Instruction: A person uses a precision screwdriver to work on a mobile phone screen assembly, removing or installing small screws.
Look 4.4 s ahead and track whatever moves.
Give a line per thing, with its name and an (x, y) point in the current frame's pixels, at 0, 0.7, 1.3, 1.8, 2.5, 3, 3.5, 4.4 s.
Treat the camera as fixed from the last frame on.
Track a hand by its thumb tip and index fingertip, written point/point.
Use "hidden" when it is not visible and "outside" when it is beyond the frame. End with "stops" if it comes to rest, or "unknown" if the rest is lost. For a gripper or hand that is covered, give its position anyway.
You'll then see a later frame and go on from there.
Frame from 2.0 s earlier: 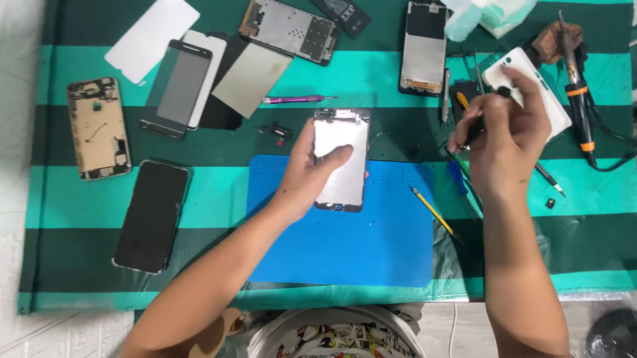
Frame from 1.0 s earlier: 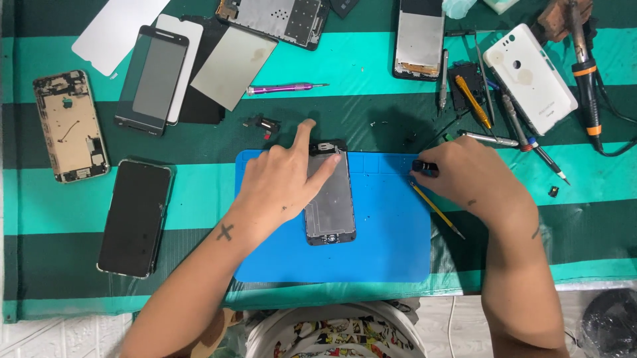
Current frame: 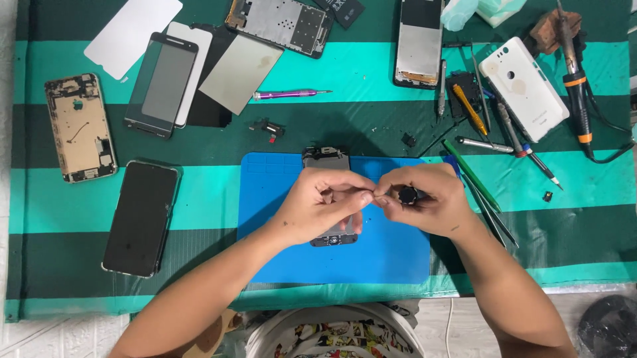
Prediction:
black precision screwdriver: (408, 195) (413, 187) (394, 203) (388, 203) (392, 203) (394, 202) (427, 178) (432, 184)
left hand: (367, 200)/(379, 195) (366, 208)/(375, 208) (359, 201)/(359, 194) (358, 197)/(365, 196) (367, 200)/(377, 199) (364, 204)/(371, 200) (363, 205)/(366, 203) (364, 200)/(365, 199)
right hand: (379, 191)/(375, 194) (372, 198)/(378, 193) (371, 188)/(366, 199) (372, 186)/(366, 193) (366, 195)/(375, 201) (371, 195)/(375, 205) (415, 187)/(398, 179) (448, 184)/(463, 169)

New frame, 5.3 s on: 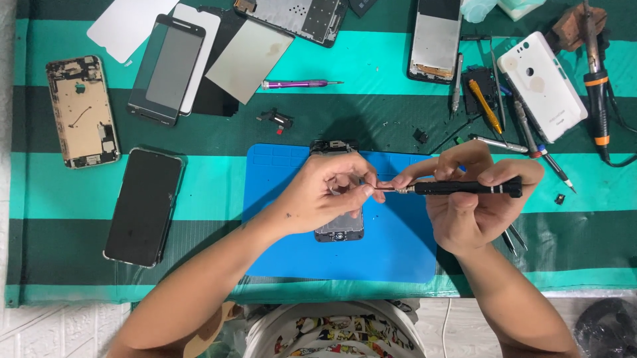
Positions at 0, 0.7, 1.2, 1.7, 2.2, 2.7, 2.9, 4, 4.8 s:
phone screen assembly with metal backplate: (337, 192) (337, 192) (337, 192) (337, 192) (337, 192) (345, 191) (348, 188) (359, 178) (362, 178)
black precision screwdriver: (450, 188) (448, 189) (445, 196) (452, 196) (462, 195) (476, 163) (474, 163) (455, 201) (447, 203)
left hand: (373, 191)/(371, 192) (372, 186)/(373, 186) (372, 185)/(371, 185) (371, 187)/(375, 183) (368, 178)/(361, 180) (381, 208)/(341, 175) (369, 208)/(346, 167) (367, 182)/(360, 131) (369, 190)/(359, 127)
right hand: (467, 197)/(487, 183) (459, 203)/(484, 184) (453, 208)/(478, 191) (465, 213)/(489, 196) (476, 209)/(500, 189) (493, 169)/(520, 151) (492, 169)/(519, 152) (472, 211)/(489, 186) (461, 214)/(479, 187)

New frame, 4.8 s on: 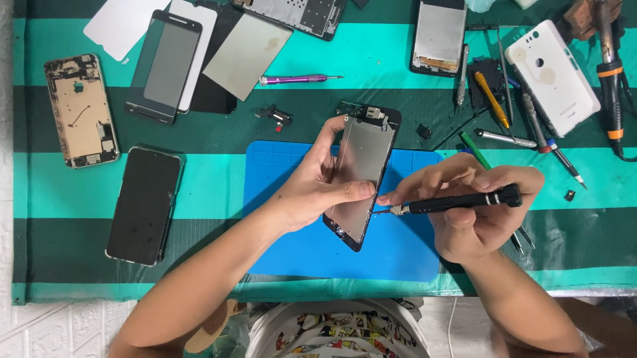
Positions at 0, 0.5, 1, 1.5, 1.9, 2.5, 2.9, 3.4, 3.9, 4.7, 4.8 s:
phone screen assembly with metal backplate: (361, 176) (361, 176) (360, 175) (360, 175) (360, 174) (350, 161) (350, 161) (345, 156) (342, 151) (337, 147) (336, 145)
black precision screwdriver: (448, 203) (446, 203) (445, 203) (444, 202) (443, 207) (435, 193) (433, 183) (427, 175) (425, 175) (423, 168) (421, 165)
left hand: (369, 188)/(359, 123) (370, 189)/(356, 121) (369, 187)/(356, 120) (369, 187)/(357, 122) (369, 184)/(353, 120) (361, 166)/(345, 118) (362, 165)/(341, 114) (357, 159)/(336, 113) (353, 154)/(332, 112) (351, 150)/(328, 110) (349, 148)/(326, 108)
right hand: (462, 215)/(482, 185) (459, 214)/(479, 185) (459, 213)/(482, 184) (457, 214)/(481, 185) (453, 219)/(478, 192) (469, 210)/(497, 179) (466, 192)/(491, 157) (455, 180)/(483, 139) (439, 178)/(466, 155) (432, 175)/(465, 146) (439, 174)/(471, 136)

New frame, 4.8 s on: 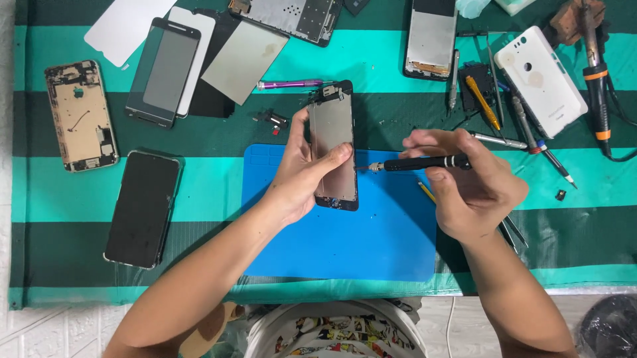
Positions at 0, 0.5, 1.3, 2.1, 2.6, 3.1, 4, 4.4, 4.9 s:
phone screen assembly with metal backplate: (333, 146) (326, 134) (325, 139) (324, 140) (325, 140) (342, 150) (334, 177) stops
black precision screwdriver: (416, 163) (415, 160) (397, 182) (396, 186) (397, 188) (474, 129) (433, 154) (432, 155) (412, 163)
left hand: (346, 149)/(323, 110) (345, 160)/(319, 95) (340, 166)/(317, 83) (340, 168)/(323, 91) (341, 168)/(319, 85) (351, 167)/(336, 103) (328, 162)/(306, 153) (354, 175)/(344, 170) (366, 178)/(377, 176)
right hand: (433, 173)/(462, 134) (427, 175)/(442, 161) (391, 190)/(387, 173) (390, 194)/(391, 178) (389, 193)/(391, 177) (469, 137)/(465, 118) (415, 162)/(412, 157) (414, 164)/(410, 158) (375, 181)/(374, 181)

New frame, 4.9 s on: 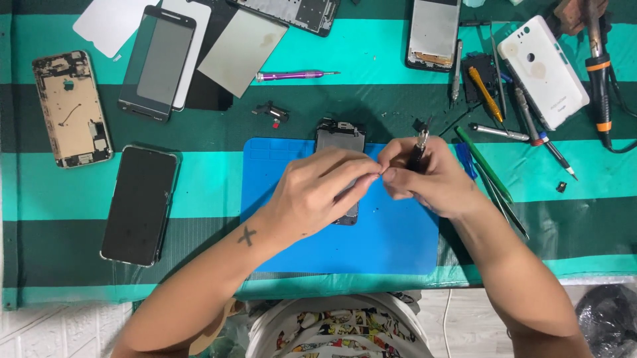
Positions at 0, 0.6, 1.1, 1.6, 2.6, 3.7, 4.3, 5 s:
black precision screwdriver: (417, 157) (412, 161) (401, 165) (411, 154) (420, 180) (414, 174) (418, 173) (433, 165)
left hand: (372, 172)/(384, 170) (367, 179)/(377, 188) (373, 185)/(381, 199) (355, 172)/(355, 176) (349, 164)/(348, 167) (348, 159)/(347, 158) (347, 156)/(348, 149) (370, 189)/(327, 138)
right hand: (379, 175)/(379, 175) (380, 190)/(380, 183) (378, 200)/(380, 183) (408, 161)/(397, 146) (399, 183)/(403, 173) (397, 180)/(395, 168) (403, 179)/(400, 167) (415, 169)/(417, 158)

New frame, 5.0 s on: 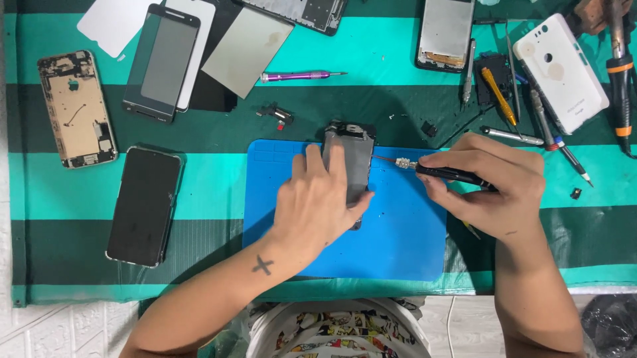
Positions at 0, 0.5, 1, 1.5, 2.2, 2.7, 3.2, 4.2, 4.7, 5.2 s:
phone screen assembly with metal backplate: (344, 176) (344, 170) (333, 142) (332, 142) (337, 138) (331, 122) (333, 127) (331, 119) (328, 115) (327, 113)
black precision screwdriver: (440, 172) (446, 171) (426, 204) (409, 218) (427, 210) (452, 203) (443, 208) (421, 219) (415, 214) (413, 212)
left hand: (374, 192)/(331, 140) (355, 196)/(347, 138) (346, 164)/(320, 79) (344, 159)/(329, 85) (343, 173)/(334, 95) (342, 189)/(331, 84) (346, 199)/(324, 81) (351, 186)/(320, 75) (351, 182)/(313, 75) (353, 178)/(315, 76)
right hand: (420, 176)/(423, 164) (425, 177)/(426, 164) (409, 209)/(414, 196) (392, 222)/(393, 210) (410, 213)/(412, 200) (430, 199)/(439, 188) (422, 206)/(430, 194) (409, 225)/(410, 215) (406, 224)/(409, 211) (406, 225)/(406, 209)

